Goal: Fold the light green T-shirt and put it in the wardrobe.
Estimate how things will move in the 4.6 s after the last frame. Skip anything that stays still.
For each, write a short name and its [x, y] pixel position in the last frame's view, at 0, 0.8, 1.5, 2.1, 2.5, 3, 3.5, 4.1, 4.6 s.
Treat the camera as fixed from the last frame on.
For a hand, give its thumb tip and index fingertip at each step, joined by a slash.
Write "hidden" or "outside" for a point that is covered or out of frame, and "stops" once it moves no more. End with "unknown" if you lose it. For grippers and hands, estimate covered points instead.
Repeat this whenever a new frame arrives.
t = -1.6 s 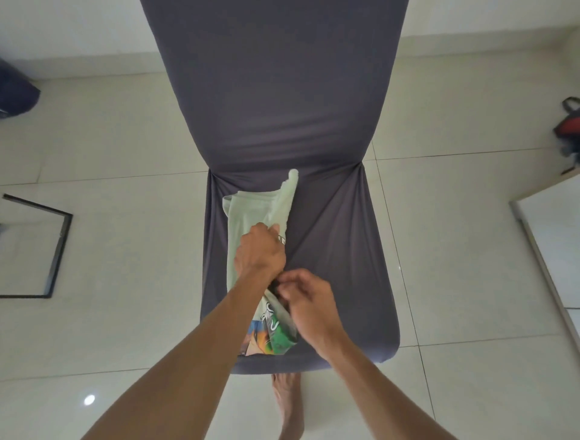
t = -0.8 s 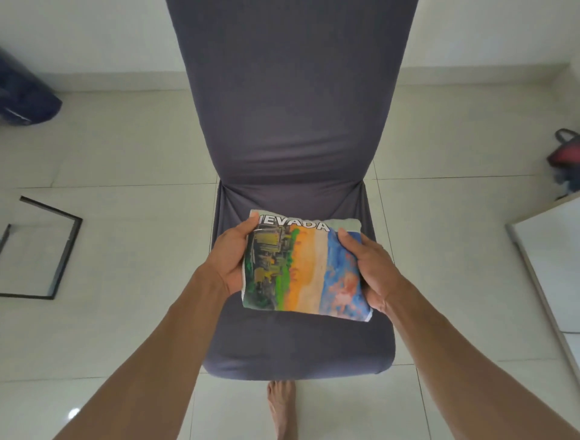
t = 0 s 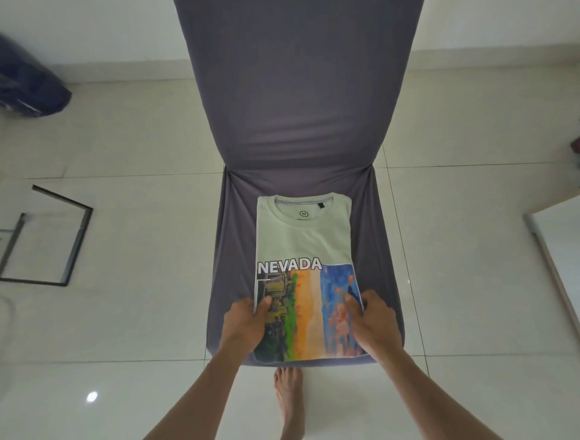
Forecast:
light green printed T-shirt: [305, 277] [309, 274] [309, 273] [309, 269] [307, 269] [324, 262] outside hidden hidden
left hand: [269, 294]/[262, 315] [267, 223]/[265, 244] [260, 202]/[255, 209] [276, 255]/[272, 277] [277, 249]/[276, 266] [313, 236]/[316, 225] outside unknown
right hand: [350, 292]/[358, 308] [344, 211]/[340, 222] [344, 194]/[352, 185] [346, 254]/[348, 279] [336, 244]/[342, 267] [348, 239]/[343, 252] outside unknown

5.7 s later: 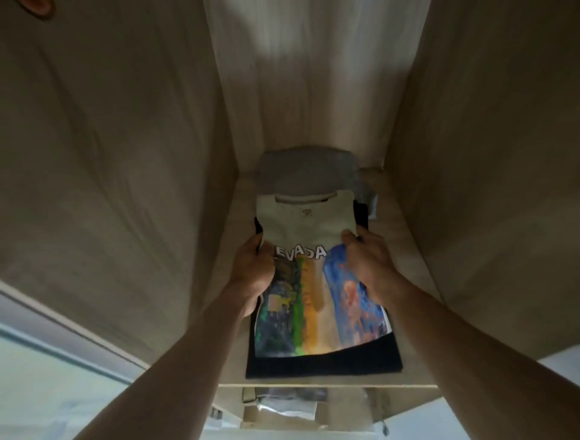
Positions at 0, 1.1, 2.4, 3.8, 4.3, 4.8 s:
left hand: [271, 242]/[284, 240] [265, 282]/[247, 286] unknown
right hand: [344, 229]/[347, 227] [355, 301]/[374, 273] unknown

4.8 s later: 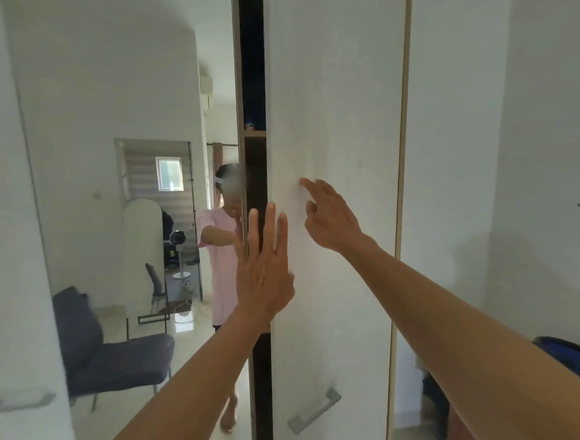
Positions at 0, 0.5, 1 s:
white wardrobe door: [333, 236] [318, 216] [316, 212]
left hand: [291, 272]/[279, 215] [271, 248]/[268, 195] [267, 243]/[266, 197]

